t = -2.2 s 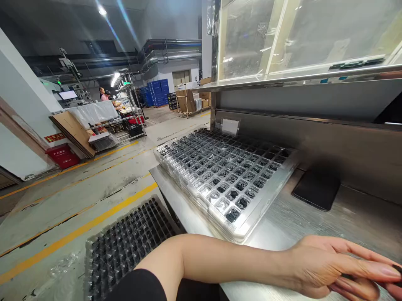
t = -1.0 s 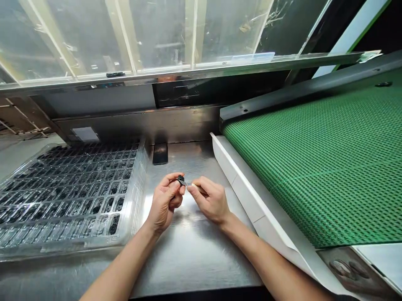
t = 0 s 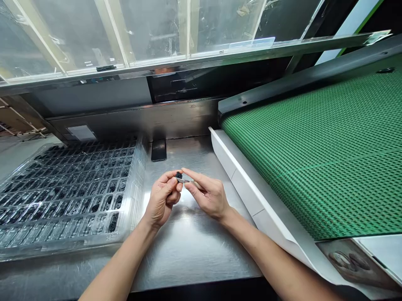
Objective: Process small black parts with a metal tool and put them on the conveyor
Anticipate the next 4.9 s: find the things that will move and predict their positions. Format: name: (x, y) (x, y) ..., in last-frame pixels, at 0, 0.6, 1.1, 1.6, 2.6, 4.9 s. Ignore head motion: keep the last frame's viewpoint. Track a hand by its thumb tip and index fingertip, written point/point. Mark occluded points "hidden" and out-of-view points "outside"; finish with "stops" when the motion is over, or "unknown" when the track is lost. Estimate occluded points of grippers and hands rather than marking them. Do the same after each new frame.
small metal trimming knife: (193, 183) (189, 186) (182, 195) (197, 183) (198, 181) hidden
small black plastic part: (179, 176) (172, 181) (169, 184) (176, 192) hidden hidden
small black plastic part: hidden (169, 195) (173, 192) (184, 184) (184, 180) (174, 178)
left hand: (177, 178)/(181, 173) (170, 178)/(172, 179) (160, 172)/(173, 172) (180, 179)/(183, 181) (184, 178)/(186, 179) (174, 177)/(182, 174)
right hand: (187, 184)/(183, 169) (186, 187)/(181, 180) (174, 199)/(172, 190) (187, 179)/(187, 187) (188, 180)/(194, 190) (194, 180)/(187, 184)

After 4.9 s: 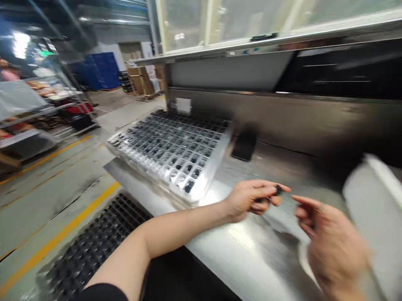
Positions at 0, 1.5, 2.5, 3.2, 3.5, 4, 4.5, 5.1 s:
small metal trimming knife: hidden (304, 213) (308, 214) (321, 217) (313, 218) (324, 218) (309, 218) (288, 215)
small black plastic part: hidden hidden hidden hidden hidden (272, 207) (263, 200) (269, 203)
small black plastic part: (278, 190) (290, 194) (289, 194) (285, 193) (289, 203) (286, 204) (270, 197) (272, 204)
left hand: (285, 190)/(292, 193) (295, 194)/(296, 193) (293, 193)/(296, 192) (292, 193)/(296, 192) (300, 203)/(300, 206) (289, 194)/(297, 206) (259, 178)/(282, 190) (270, 184)/(292, 197)
right hand: (320, 213)/(292, 208) (296, 207)/(299, 187) (299, 207)/(298, 187) (305, 206)/(306, 187) (295, 206)/(291, 196) (312, 207)/(296, 201) (295, 208)/(288, 201) (288, 214)/(277, 204)

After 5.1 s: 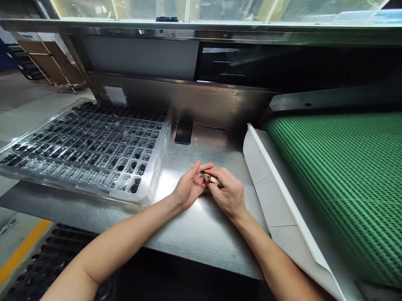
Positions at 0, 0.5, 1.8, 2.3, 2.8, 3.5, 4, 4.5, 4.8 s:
small metal trimming knife: (212, 180) (226, 175) (235, 176) (227, 180) (217, 181) (214, 183) stops
small black plastic part: (203, 175) (209, 173) (205, 172) (123, 192) (16, 156) hidden hidden hidden hidden
left hand: (199, 160)/(213, 165) (201, 161)/(212, 166) (212, 174)/(206, 168) (143, 180)/(150, 169) (18, 160)/(26, 154) (17, 165)/(25, 158) (3, 159)/(13, 153) (3, 161)/(17, 156) (4, 160)/(18, 156)
right hand: (213, 178)/(205, 174) (219, 169)/(215, 169) (226, 168)/(220, 165) (219, 174)/(212, 171) (209, 178)/(205, 174) (206, 180)/(203, 180) stops

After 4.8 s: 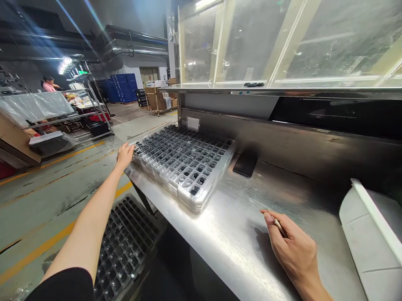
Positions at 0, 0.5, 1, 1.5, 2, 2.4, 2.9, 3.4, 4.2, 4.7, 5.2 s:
small metal trimming knife: (276, 223) (276, 223) (277, 224) (276, 225) (274, 224) (276, 225) (272, 223) (271, 224) (267, 223) (257, 215) (241, 215)
left hand: (132, 146)/(135, 146) (128, 138)/(131, 137) (136, 146)/(138, 149) (138, 148)/(139, 151) (144, 147)/(145, 147) (166, 150)/(167, 150) (167, 151)/(170, 152) (169, 154)/(172, 154) (172, 153)/(174, 152) unknown
right hand: (268, 216)/(262, 215) (268, 216)/(262, 215) (267, 217)/(261, 215) (267, 217)/(261, 215) (266, 217)/(260, 215) (267, 217)/(262, 216) (265, 218)/(259, 216) (264, 217)/(257, 216) (263, 218)/(256, 216) (256, 215)/(251, 211) (241, 218)/(242, 216)

